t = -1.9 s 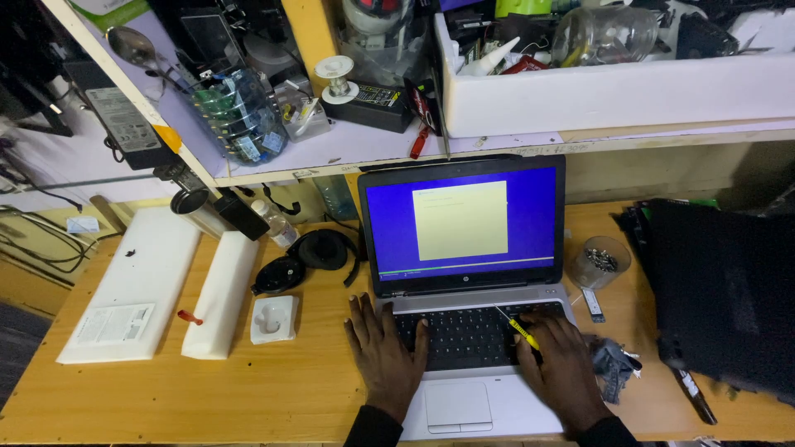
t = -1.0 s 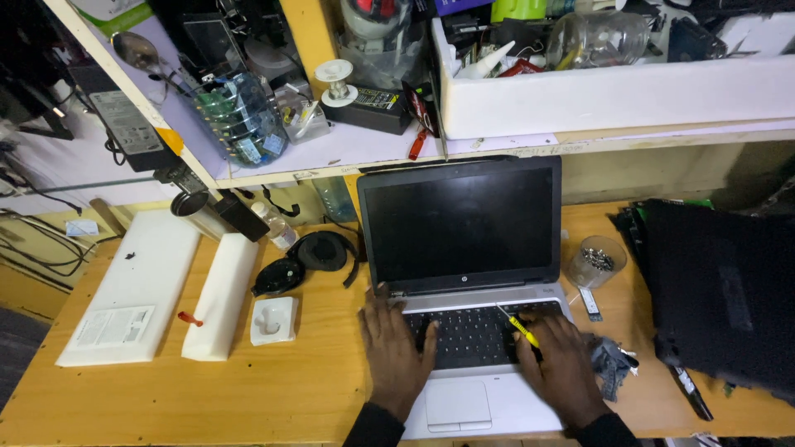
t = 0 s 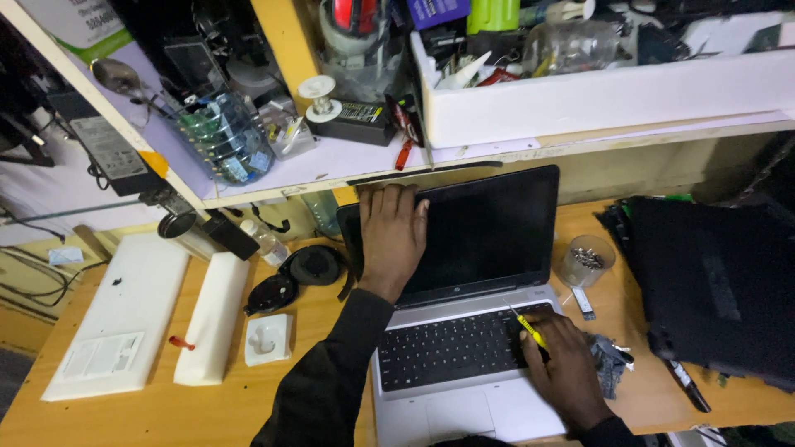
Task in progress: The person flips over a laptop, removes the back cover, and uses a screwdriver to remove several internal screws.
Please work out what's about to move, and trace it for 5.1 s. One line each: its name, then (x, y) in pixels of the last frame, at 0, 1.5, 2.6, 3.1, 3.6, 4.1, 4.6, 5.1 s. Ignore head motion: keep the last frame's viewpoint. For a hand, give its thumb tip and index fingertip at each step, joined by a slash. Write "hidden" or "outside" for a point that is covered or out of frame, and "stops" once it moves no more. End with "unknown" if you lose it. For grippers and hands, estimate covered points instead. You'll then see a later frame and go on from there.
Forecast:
HP laptop: (460, 304) (463, 345) (471, 361) (477, 362) (472, 344) (471, 310) (489, 345) (475, 356)
yellow screwdriver: (530, 330) (531, 323) (515, 310) (541, 301) (570, 286) (583, 275) (630, 350) (608, 393)
bunch of keys with gray strap: (609, 363) (609, 363) (609, 363) (603, 364) (598, 366) (584, 334) (586, 337) (589, 339)
left hand: (425, 203)/(417, 188) (449, 366)/(453, 346) (450, 393)/(424, 331) (410, 319)/(364, 319) (395, 298)/(365, 288) (389, 283)/(356, 270) (388, 371)/(346, 343) (391, 406)/(380, 401)
right hand: (525, 338)/(525, 323) (539, 339)/(544, 343) (513, 325)/(527, 321) (505, 317)/(564, 318) (537, 290)/(562, 298) (551, 278)/(558, 257) (582, 347)/(610, 318) (607, 411)/(586, 366)

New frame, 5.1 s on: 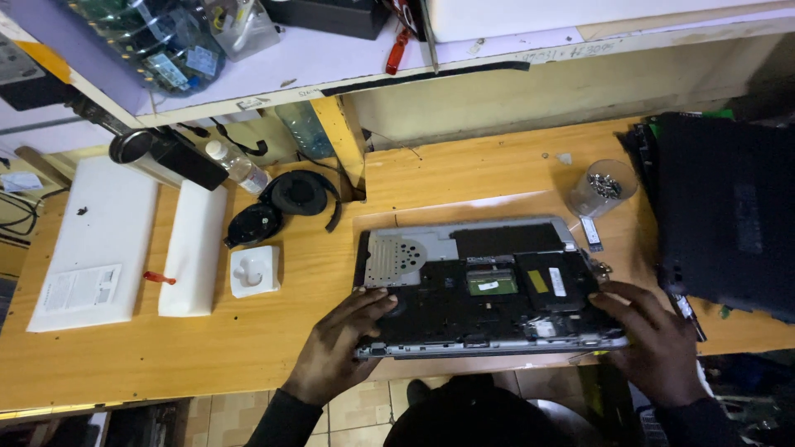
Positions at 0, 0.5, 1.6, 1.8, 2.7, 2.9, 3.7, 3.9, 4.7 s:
yellow screwdriver: (615, 326) (588, 356) (588, 283) (583, 280) (595, 258) (540, 252) (541, 253) (535, 251) (529, 252)
bunch of keys with gray strap: (599, 269) (598, 268) (586, 266) (586, 266) (621, 260) (629, 259) stops
left hand: (389, 341)/(377, 337) (394, 357)/(399, 328) (391, 362)/(412, 319) (389, 361)/(409, 322) (401, 358)/(411, 314) (455, 294)/(446, 247) (485, 256)/(488, 240) (482, 256)/(486, 241) (497, 277)/(502, 262)
right hand: (609, 341)/(596, 299) (610, 365)/(576, 303) (586, 298)/(569, 244) (585, 291)/(576, 259) (589, 277)/(589, 252) (548, 267)/(548, 242) (523, 255)/(531, 253) (517, 249)/(525, 250) (512, 251)/(519, 251)

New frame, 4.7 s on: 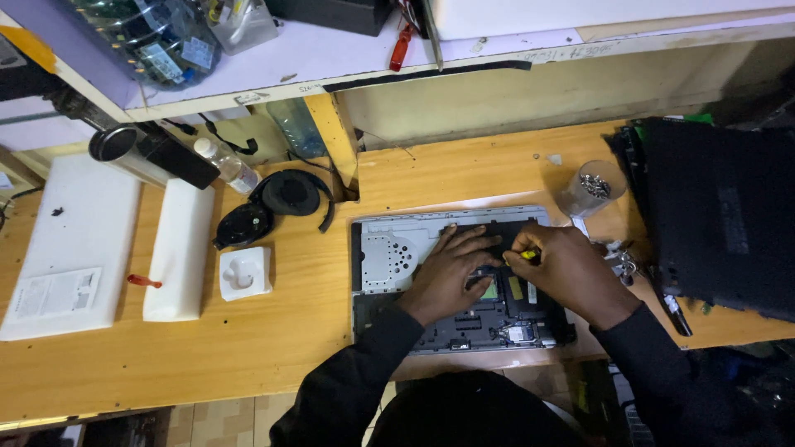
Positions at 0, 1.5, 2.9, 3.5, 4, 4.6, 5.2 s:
yellow screwdriver: (525, 255) hidden (506, 247) (519, 243) (519, 253) (523, 254) (504, 253)
left hand: (494, 279)/(498, 265) (493, 263)/(488, 268) (512, 266)/(502, 237) (504, 282)/(497, 252) (491, 284)/(498, 259) (498, 279)/(500, 257) (471, 289)/(470, 255)
right hand: (509, 254)/(515, 254) (496, 251)/(496, 228) (495, 258)/(497, 241) (507, 247)/(506, 239) (513, 249)/(514, 245) (521, 253)/(522, 242) (502, 254)/(504, 238)

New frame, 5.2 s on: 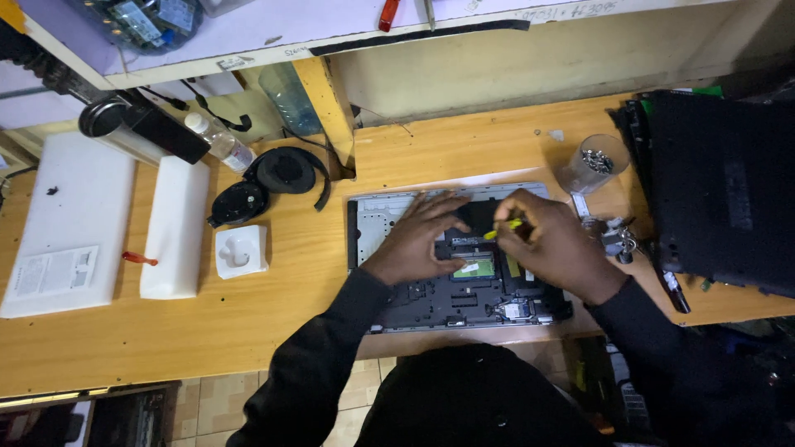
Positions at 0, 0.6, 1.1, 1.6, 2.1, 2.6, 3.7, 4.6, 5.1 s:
yellow screwdriver: (499, 230) (474, 230) (470, 230) (472, 198) (469, 186) (468, 184) (463, 183) (459, 176) (457, 173)
left hand: (466, 266)/(466, 232) (459, 269)/(454, 237) (459, 267)/(454, 236) (453, 246)/(436, 202) (454, 243)/(437, 204) (453, 243)/(437, 206) (452, 243)/(437, 205) (445, 198)/(439, 206) (460, 198)/(451, 173)
right hand: (497, 231)/(499, 214) (466, 230)/(471, 223) (465, 234)/(468, 227) (468, 192)/(476, 186) (467, 179)/(473, 177) (467, 177)/(471, 174) (457, 184)/(461, 179) (443, 193)/(446, 188) (449, 177)/(450, 163)

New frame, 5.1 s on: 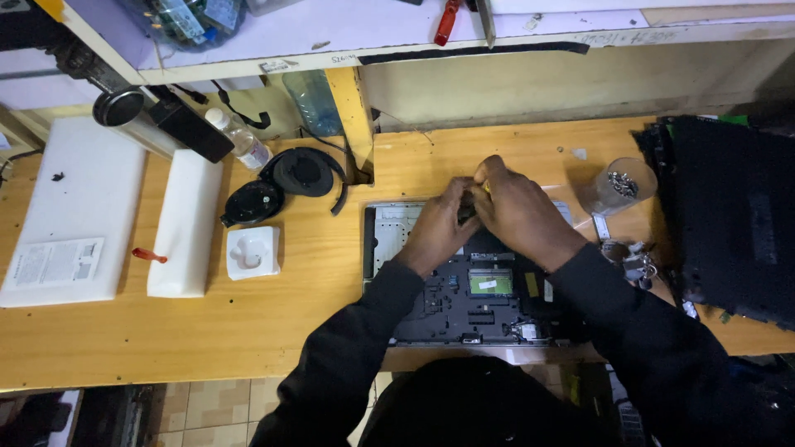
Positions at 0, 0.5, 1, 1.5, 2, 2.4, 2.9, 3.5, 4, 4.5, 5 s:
yellow screwdriver: (484, 190) (476, 195) (482, 194) (484, 199) (493, 201) (484, 207) (483, 208) hidden hidden (474, 201) (472, 207)
left hand: (486, 216)/(478, 190) (476, 209)/(468, 205) (476, 215)/(477, 213) (492, 230)/(483, 194) (473, 247)/(455, 218) (475, 249)/(455, 220) (475, 248)/(454, 221) (473, 239)/(457, 217) (461, 220)/(454, 212) (480, 229)/(478, 205) (473, 217)/(462, 208)
right hand: (477, 194)/(479, 180) (484, 199)/(484, 195) (487, 196)/(488, 198) (486, 199)/(487, 201) (490, 202)/(493, 194) (478, 206)/(481, 201) (476, 202)/(479, 201) (459, 202)/(464, 205) (468, 203)/(473, 195) (464, 207)/(463, 194) (472, 207)/(473, 204)

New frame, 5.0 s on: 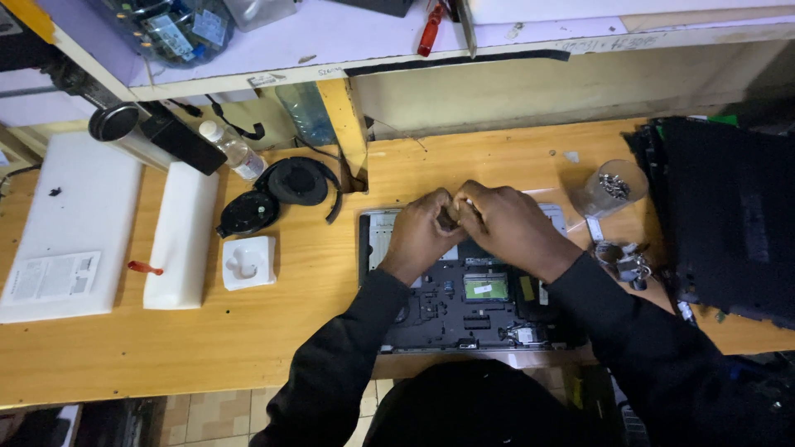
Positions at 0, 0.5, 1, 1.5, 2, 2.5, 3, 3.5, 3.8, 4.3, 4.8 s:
yellow screwdriver: (463, 210) (461, 216) (466, 206) (507, 207) (584, 206) (577, 204) (556, 203) hidden hidden hidden hidden
left hand: (464, 220)/(453, 211) (461, 246)/(449, 226) (459, 245)/(446, 227) (456, 241)/(450, 227) (450, 227)/(450, 223) (450, 226)/(450, 226) (500, 227)/(496, 205) (555, 208)/(545, 204) (550, 202)/(542, 197) (561, 217)/(554, 208) (550, 234)/(546, 187)
right hand: (462, 210)/(463, 207) (461, 211)/(460, 205) (461, 209)/(465, 203) (507, 201)/(508, 193) (586, 199)/(584, 196) (576, 196)/(580, 193) (557, 183)/(558, 179) (553, 185)/(564, 184) (559, 179)/(566, 185) (564, 192)/(567, 182) (557, 196)/(559, 191)

